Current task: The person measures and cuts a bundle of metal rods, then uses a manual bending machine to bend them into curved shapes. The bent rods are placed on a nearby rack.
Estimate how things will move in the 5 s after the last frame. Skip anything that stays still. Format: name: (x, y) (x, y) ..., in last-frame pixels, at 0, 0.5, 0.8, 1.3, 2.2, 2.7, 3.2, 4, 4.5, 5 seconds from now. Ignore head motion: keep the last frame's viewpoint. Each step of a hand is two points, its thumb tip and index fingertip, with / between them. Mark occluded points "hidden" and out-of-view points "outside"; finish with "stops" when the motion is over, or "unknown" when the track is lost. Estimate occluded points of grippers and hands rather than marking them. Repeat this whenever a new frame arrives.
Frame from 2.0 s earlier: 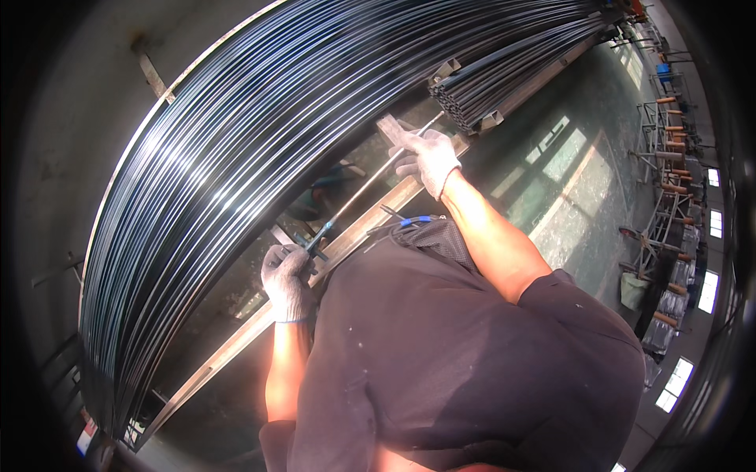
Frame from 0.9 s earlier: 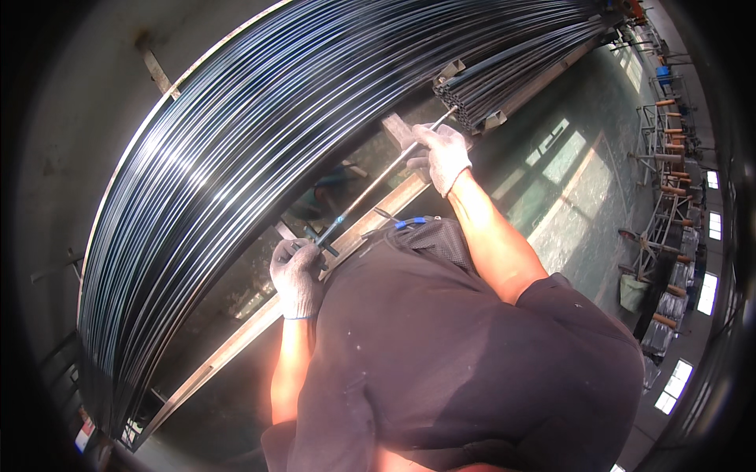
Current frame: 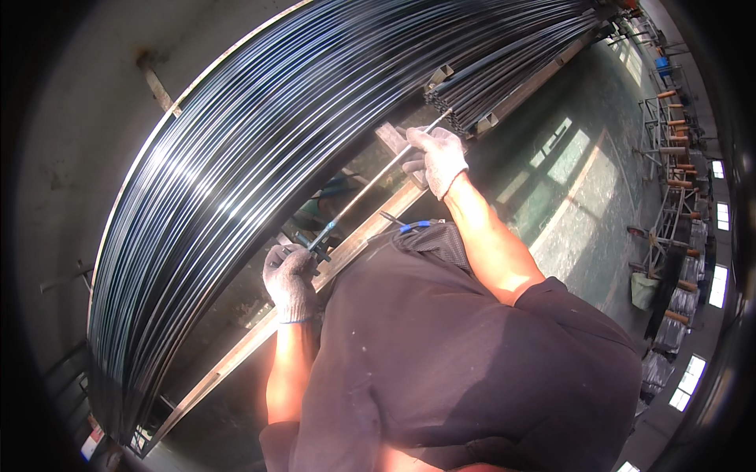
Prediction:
right hand: (413, 129)/(409, 128) (410, 128)/(407, 129) (407, 132)/(404, 131) (406, 129)/(405, 131) (401, 130)/(400, 132) (394, 129)/(395, 134) (402, 128)/(401, 131) (405, 126)/(405, 127) stops

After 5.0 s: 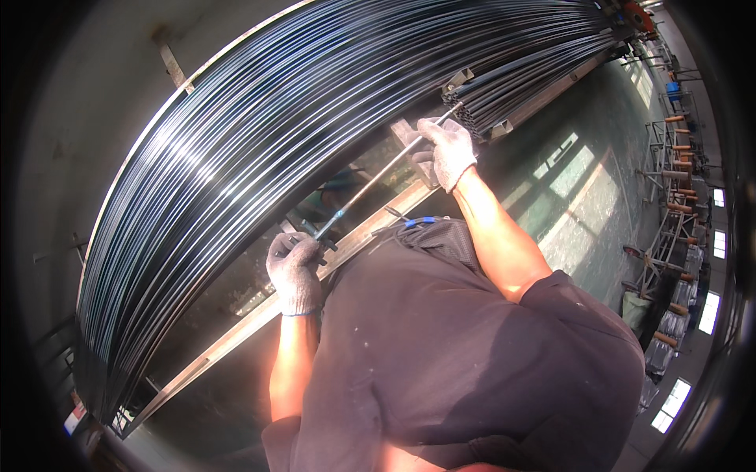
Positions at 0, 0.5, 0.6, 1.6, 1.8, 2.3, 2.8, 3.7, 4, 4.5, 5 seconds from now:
long metal T-handle tool with blue band: (382, 172) (378, 171) (380, 175) (376, 173) (371, 178) (365, 177) (370, 165) (369, 173) (369, 167) (367, 170) (371, 160)
left hand: (311, 239)/(302, 248) (308, 236)/(298, 248) (312, 239)/(302, 250) (308, 240)/(302, 243) (306, 243)/(298, 253) (300, 245)/(293, 252) (302, 229)/(290, 239) (301, 237)/(291, 246) (299, 227)/(287, 236) (296, 233)/(289, 241) (299, 227)/(288, 236)
right hand: (421, 122)/(419, 122) (416, 120)/(416, 121) (416, 123)/(416, 124) (414, 124)/(413, 126) (407, 125)/(406, 127) (399, 125)/(401, 130) (407, 119)/(408, 122) (404, 123)/(406, 126) (412, 120)/(412, 123) (409, 119)/(408, 122) (413, 114)/(412, 116)

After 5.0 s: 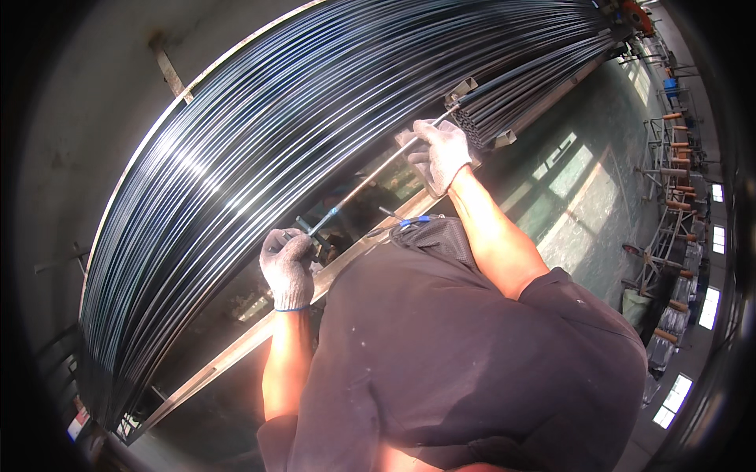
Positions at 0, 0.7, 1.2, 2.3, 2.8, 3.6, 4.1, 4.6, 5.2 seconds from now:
long metal T-handle tool with blue band: (377, 172) (374, 176) (370, 176) (370, 169) (369, 191) (383, 190) (386, 193) (382, 201) (394, 203)
left hand: (306, 240)/(295, 249) (304, 242)/(295, 248) (298, 242)/(290, 248) (300, 234)/(288, 243) (298, 258)/(291, 264) (311, 251)/(302, 256) (314, 259)/(308, 263) (315, 267)/(309, 267) (320, 264)/(315, 268)
right hand: (418, 124)/(416, 126) (415, 126)/(415, 128) (413, 126)/(413, 128) (419, 118)/(415, 121) (407, 140)/(404, 151) (428, 134)/(420, 147) (425, 138)/(417, 149) (427, 143)/(419, 156) (439, 148)/(431, 159)

